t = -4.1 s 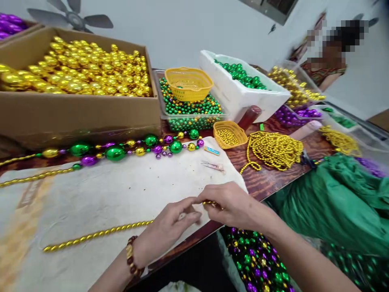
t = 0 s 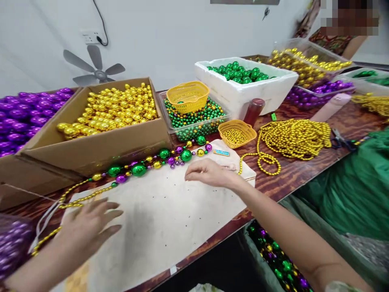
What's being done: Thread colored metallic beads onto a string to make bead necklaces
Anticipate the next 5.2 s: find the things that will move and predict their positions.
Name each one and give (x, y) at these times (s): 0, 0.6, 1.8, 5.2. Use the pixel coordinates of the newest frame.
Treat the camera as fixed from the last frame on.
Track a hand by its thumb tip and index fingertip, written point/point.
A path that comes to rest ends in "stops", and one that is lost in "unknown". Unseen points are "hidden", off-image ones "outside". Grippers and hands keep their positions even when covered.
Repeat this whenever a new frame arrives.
pink thread snips: (227, 167) (220, 166) (211, 185) (203, 179)
thin white thread: hidden hidden (161, 199) (121, 217)
left hand: (128, 217)/(124, 210) (170, 192)/(172, 203) (147, 193)/(150, 201) outside
right hand: (186, 177)/(186, 183) (222, 165)/(224, 164) (216, 187)/(215, 186) (190, 184)/(188, 184)

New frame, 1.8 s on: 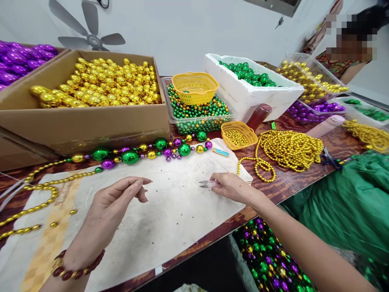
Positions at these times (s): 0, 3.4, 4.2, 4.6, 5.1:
pink thread snips: (208, 184) (201, 177) stops
long beading needle: hidden hidden (66, 261) (80, 250) (127, 222)
thin white thread: (155, 193) (105, 208) (97, 224) (93, 226) (88, 216)
left hand: (142, 185)/(144, 194) outside (63, 268)/(76, 252) (74, 253)/(88, 238) (124, 232)/(133, 214)
right hand: (215, 187)/(213, 185) (191, 181)/(188, 181) (107, 220)/(109, 221) (111, 215)/(109, 218) (139, 216)/(139, 223)

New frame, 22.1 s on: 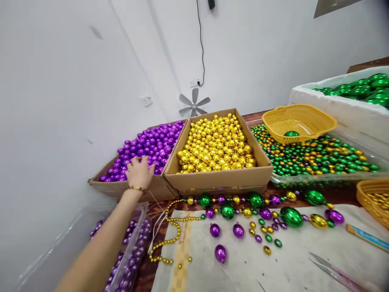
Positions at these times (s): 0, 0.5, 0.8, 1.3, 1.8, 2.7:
large purple bead: (221, 254) (221, 254) (221, 254) (221, 254) (230, 265) (247, 257)
large purple bead: hidden (145, 161) (229, 235) (226, 259) stops
left hand: (157, 164)/(151, 160) (160, 161)/(152, 158) (228, 237)/(229, 221) (215, 259)/(214, 244) outside/(235, 268) (257, 291)/(251, 259)

